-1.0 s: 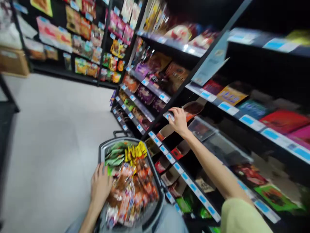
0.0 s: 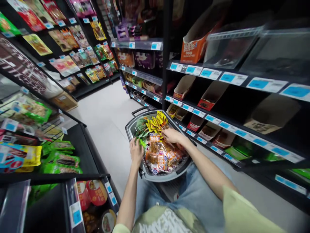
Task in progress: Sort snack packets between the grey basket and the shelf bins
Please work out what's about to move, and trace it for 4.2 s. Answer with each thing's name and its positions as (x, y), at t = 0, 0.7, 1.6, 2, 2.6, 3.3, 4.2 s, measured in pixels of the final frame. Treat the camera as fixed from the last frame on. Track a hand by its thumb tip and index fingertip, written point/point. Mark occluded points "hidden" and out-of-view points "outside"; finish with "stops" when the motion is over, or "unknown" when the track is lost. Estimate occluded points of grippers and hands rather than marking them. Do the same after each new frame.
left hand: (141, 145)/(140, 139) (146, 150)/(147, 146) (155, 157)/(154, 149) (154, 157)/(152, 147) (154, 157)/(151, 148) (155, 159)/(149, 143) (148, 150)/(145, 141)
right hand: (166, 137)/(163, 137) (156, 135)/(155, 134) (154, 132)/(157, 133) (156, 132)/(156, 131) (155, 132)/(156, 130) (160, 131)/(163, 132) (155, 135)/(158, 136)

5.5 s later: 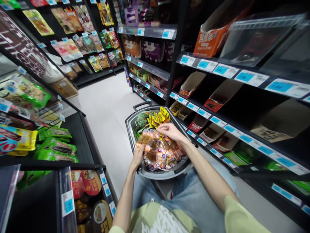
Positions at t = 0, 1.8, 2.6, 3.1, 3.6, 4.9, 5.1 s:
orange and clear snack packet: (151, 135) (209, 50) (212, 16) hidden hidden hidden hidden
right hand: (157, 129)/(157, 131) (227, 57)/(227, 56) (227, 2)/outside (176, 105)/(174, 104) (166, 138)/(166, 135) (156, 161)/(159, 159) (164, 148)/(162, 148)

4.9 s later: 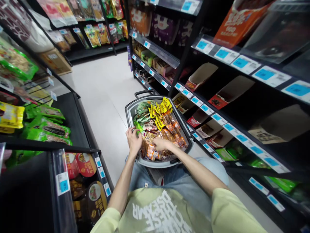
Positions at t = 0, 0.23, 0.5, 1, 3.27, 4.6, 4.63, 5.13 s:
right hand: (154, 150)/(156, 149) (163, 139)/(161, 139) (167, 135)/(166, 135) (169, 136)/(166, 137) unknown

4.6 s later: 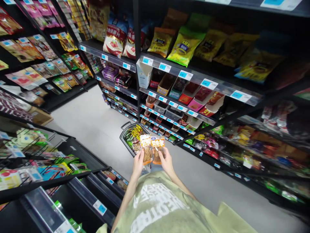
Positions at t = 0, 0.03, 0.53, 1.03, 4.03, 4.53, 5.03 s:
orange and white dried tofu packet: (146, 149) (145, 149) (145, 150) (146, 151) (135, 156) (136, 139) (135, 139)
orange and white dried tofu packet: (158, 150) (158, 150) (174, 153) (175, 156) hidden hidden hidden
left hand: (143, 151)/(145, 149) (143, 151)/(145, 149) (142, 149)/(144, 149) (143, 149)/(145, 149) (133, 151)/(135, 157) (132, 139)/(134, 144) (132, 140)/(135, 142)
right hand: (159, 152)/(160, 147) (159, 152)/(159, 148) (173, 149)/(163, 145) (170, 151)/(162, 146) unknown

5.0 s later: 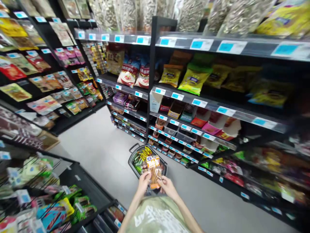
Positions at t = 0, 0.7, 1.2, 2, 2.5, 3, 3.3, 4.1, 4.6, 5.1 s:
orange and white dried tofu packet: (154, 172) (159, 168) (164, 167) (165, 168) (164, 168) (164, 167) (165, 168) (163, 168) (162, 168) (161, 167)
left hand: (152, 174)/(153, 175) (153, 178)/(153, 173) (159, 182)/(155, 177) (159, 181)/(156, 182) (160, 181)/(157, 185) (160, 182)/(159, 183) (161, 183)/(159, 184) (162, 184)/(158, 180) (161, 187)/(157, 175) (161, 182)/(158, 175)
right hand: (157, 181)/(157, 182) (158, 180)/(159, 185) (163, 181)/(162, 185) (165, 183)/(167, 189) (166, 181)/(166, 186) (165, 182)/(165, 184) (166, 182)/(168, 187) (162, 186)/(163, 181) (161, 188)/(162, 182) (160, 186)/(162, 181)

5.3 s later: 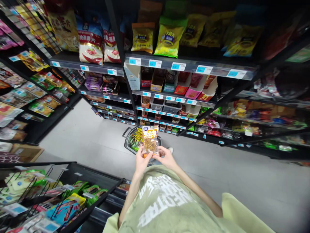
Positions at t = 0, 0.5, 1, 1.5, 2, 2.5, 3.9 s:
orange and white dried tofu packet: (150, 140) (151, 141) (153, 142) (149, 142) (162, 151) (162, 153) (161, 156)
left hand: (152, 152)/(148, 147) (152, 151)/(145, 145) (151, 152)/(148, 144) (149, 150)/(145, 142) (159, 157)/(157, 147) (158, 155)/(159, 149) (153, 151)/(156, 155)
right hand: (153, 156)/(154, 151) (154, 154)/(154, 151) (155, 155)/(151, 153) (154, 158)/(152, 157) (168, 142)/(164, 145) (167, 144)/(164, 147) (164, 146)/(162, 147)

